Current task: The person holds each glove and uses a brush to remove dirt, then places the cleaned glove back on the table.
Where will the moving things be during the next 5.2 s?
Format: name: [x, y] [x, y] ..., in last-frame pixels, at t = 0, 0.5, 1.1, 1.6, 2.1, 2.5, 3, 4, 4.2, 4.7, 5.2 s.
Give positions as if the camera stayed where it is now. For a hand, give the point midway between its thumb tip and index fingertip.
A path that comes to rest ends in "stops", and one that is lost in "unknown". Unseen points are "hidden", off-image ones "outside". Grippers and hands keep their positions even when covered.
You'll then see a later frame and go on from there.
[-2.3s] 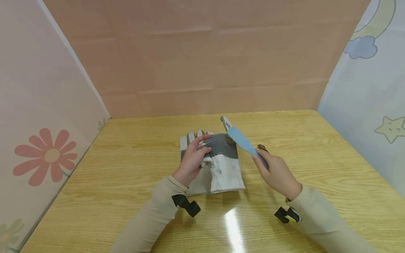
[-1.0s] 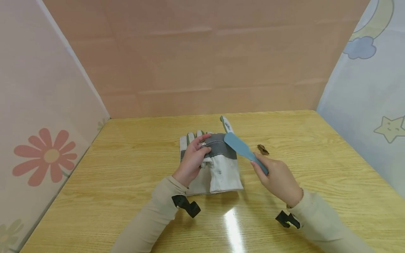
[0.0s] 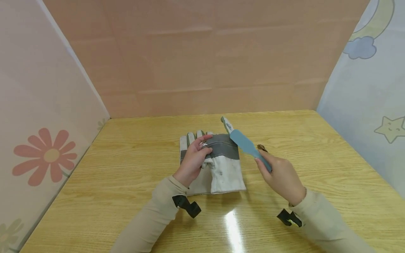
light blue brush: [249, 148] [246, 151] [247, 152] [251, 149] [249, 152] [245, 151] [246, 154] [251, 160] [250, 169] [254, 176] [273, 161]
white and grey work glove with smudges: [223, 157] [224, 157] [227, 159] [226, 158] [226, 158] [226, 159] [223, 159] [217, 152] [215, 153] [219, 153] [223, 155]
small brown clump of dirt: hidden [246, 171] [246, 171] [246, 171] [246, 171] [246, 171] [246, 171] [246, 171] [246, 171] [247, 166] [258, 162]
left hand: [214, 142] [215, 142] [218, 144] [217, 143] [216, 143] [218, 144] [216, 144] [207, 138] [205, 139] [210, 138] [216, 140]
right hand: [261, 158] [259, 162] [260, 168] [263, 164] [261, 165] [257, 163] [257, 165] [263, 172] [261, 180] [267, 186] [287, 175]

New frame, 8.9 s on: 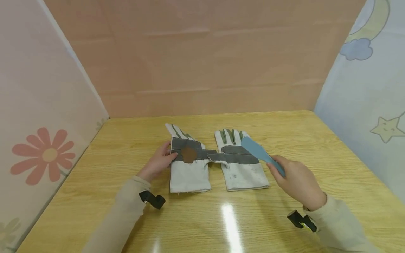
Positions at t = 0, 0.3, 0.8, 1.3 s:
light blue brush: [261, 154] [256, 152] [231, 152] [221, 152]
white and grey work glove with frayed cuff: [190, 160] [182, 147] [204, 150] [209, 154]
flat brown patch of dirt: [189, 155] [182, 140] [203, 142] hidden
left hand: [178, 147] [172, 134] [194, 135] [201, 139]
right hand: [273, 164] [267, 163] [244, 166] [234, 167]

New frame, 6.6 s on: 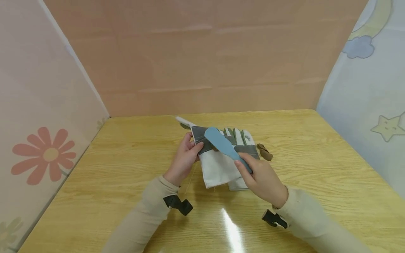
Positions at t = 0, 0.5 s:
light blue brush: [227, 148] [235, 154]
right hand: [240, 164] [248, 169]

